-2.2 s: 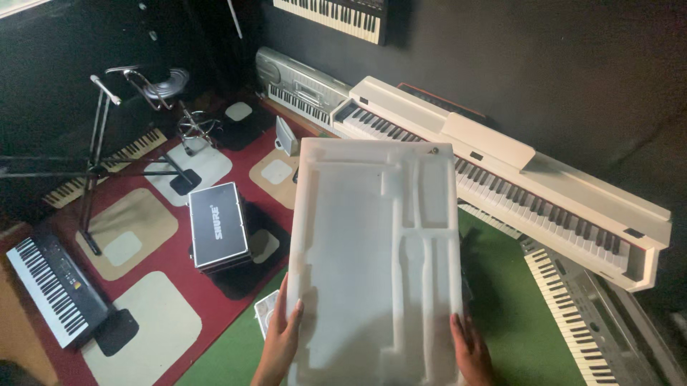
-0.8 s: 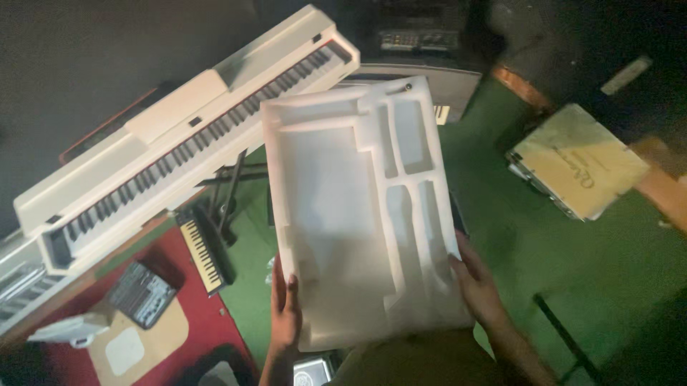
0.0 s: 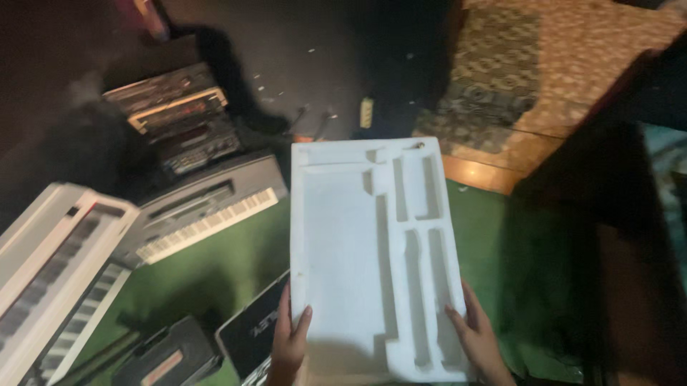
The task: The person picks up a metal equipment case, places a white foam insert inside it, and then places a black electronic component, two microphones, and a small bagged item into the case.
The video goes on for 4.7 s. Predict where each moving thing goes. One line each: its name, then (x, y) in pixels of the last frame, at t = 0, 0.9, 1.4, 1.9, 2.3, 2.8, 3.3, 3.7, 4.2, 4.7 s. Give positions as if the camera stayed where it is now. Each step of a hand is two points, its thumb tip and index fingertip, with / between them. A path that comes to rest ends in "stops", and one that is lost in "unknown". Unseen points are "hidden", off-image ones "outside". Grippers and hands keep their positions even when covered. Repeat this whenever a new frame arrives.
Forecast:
white foam insert: (374, 254) (462, 198) (458, 154) (480, 158) (536, 141) (574, 135) (633, 106) (673, 120) outside outside
left hand: (308, 310)/(293, 284) (385, 214)/(380, 194) (389, 158)/(384, 140) (413, 154)/(411, 138) (469, 134)/(466, 117) (505, 125)/(503, 110) (558, 89)/(560, 77) (600, 88)/(605, 80) (659, 120)/(665, 115) outside
right hand: (449, 308)/(458, 282) (507, 269)/(531, 253) (486, 226)/(511, 217) (510, 227)/(524, 227) (564, 210)/(579, 209) (603, 197)/(617, 201) (646, 164)/(659, 174) (662, 177)/(674, 191) outside outside

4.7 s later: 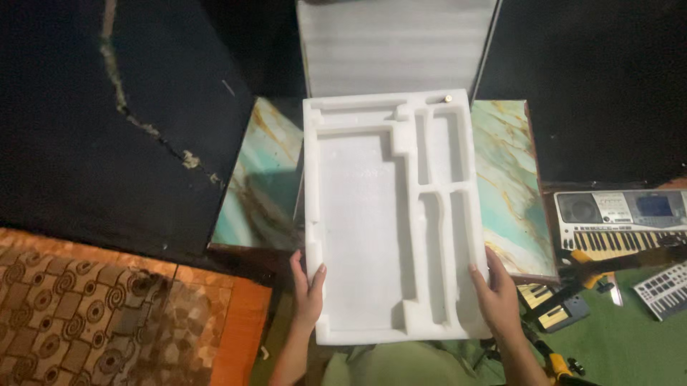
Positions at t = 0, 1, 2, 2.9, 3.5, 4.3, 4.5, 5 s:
white foam insert: (395, 214) (386, 154) (382, 134) (366, 136) (393, 149) (388, 167) stops
left hand: (321, 265)/(308, 249) (313, 186)/(306, 170) (322, 144)/(326, 147) (319, 179)/(327, 178) (278, 174)/(293, 170) (303, 197)/(297, 185) stops
right hand: (472, 268)/(480, 248) (443, 211)/(456, 199) (459, 148)/(465, 134) (436, 189)/(457, 164) (485, 181)/(491, 159) (471, 184)/(477, 170) (470, 184)/(475, 168) (466, 191)/(473, 172)

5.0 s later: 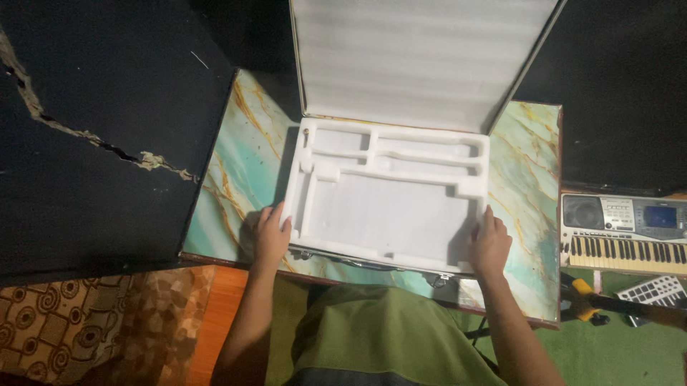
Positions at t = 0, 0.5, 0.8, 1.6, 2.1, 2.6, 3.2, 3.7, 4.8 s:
left hand: (289, 218)/(284, 200) (291, 217)/(283, 190) (291, 218)/(284, 191) (341, 184)/(336, 153) (344, 180)/(342, 152) (344, 180)/(338, 152) (325, 190)/(313, 163) (321, 230)/(314, 202) (308, 208)/(301, 182)
right hand: (476, 227)/(488, 206) (465, 239)/(488, 214) (458, 239)/(489, 215) (428, 193)/(447, 162) (421, 189)/(440, 163) (425, 188)/(447, 162) (440, 205)/(463, 179) (442, 246)/(457, 222) (405, 242)/(416, 220)

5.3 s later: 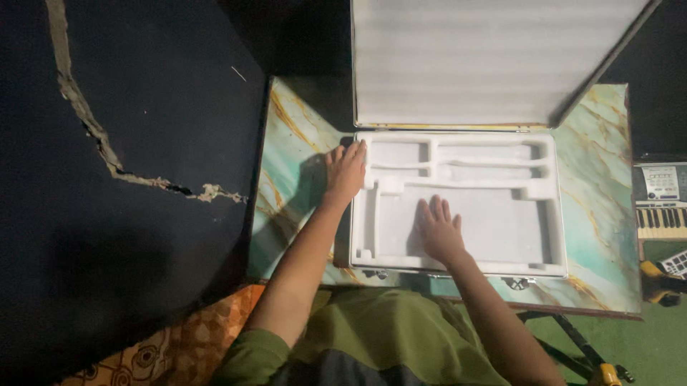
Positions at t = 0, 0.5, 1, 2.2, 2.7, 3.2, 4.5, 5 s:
left hand: (363, 165)/(363, 141) (366, 172)/(363, 155) (360, 157)/(359, 156) (373, 171)/(362, 147) (381, 183)/(366, 154) (367, 231)/(350, 205) (459, 266)/(452, 247) (451, 266)/(440, 259)
right hand: (419, 227)/(423, 198) (416, 227)/(423, 198) (417, 226)/(423, 196) (418, 223)/(425, 194) (422, 229)/(429, 200) (527, 239)/(556, 208) (495, 277)/(486, 252) (486, 256)/(488, 255)

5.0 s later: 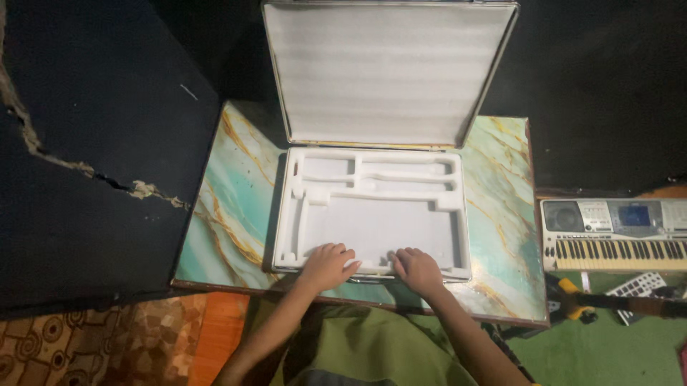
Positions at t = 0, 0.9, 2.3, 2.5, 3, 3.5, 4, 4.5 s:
left hand: (358, 264)/(350, 259) (331, 250)/(342, 226) outside outside outside outside outside outside
right hand: (395, 259)/(399, 259) (381, 290)/(396, 272) outside outside outside outside outside outside

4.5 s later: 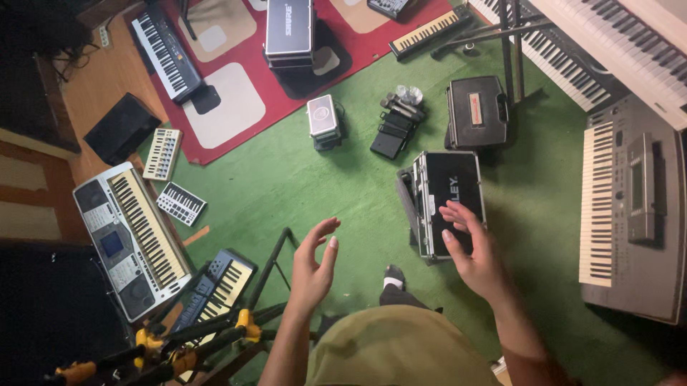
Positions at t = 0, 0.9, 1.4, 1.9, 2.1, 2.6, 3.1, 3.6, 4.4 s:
left hand: (334, 239)/(334, 219) (328, 118)/(329, 104) (282, 31)/(285, 19) (312, 4)/outside outside outside (389, 10)/(393, 1) (385, 67)/(385, 61) (376, 114)/(371, 114)
right hand: (446, 232)/(449, 203) (419, 116)/(424, 93) (374, 47)/(382, 27) outside outside outside (432, 40)/(442, 33) (421, 77)/(427, 73) (412, 127)/(419, 127)

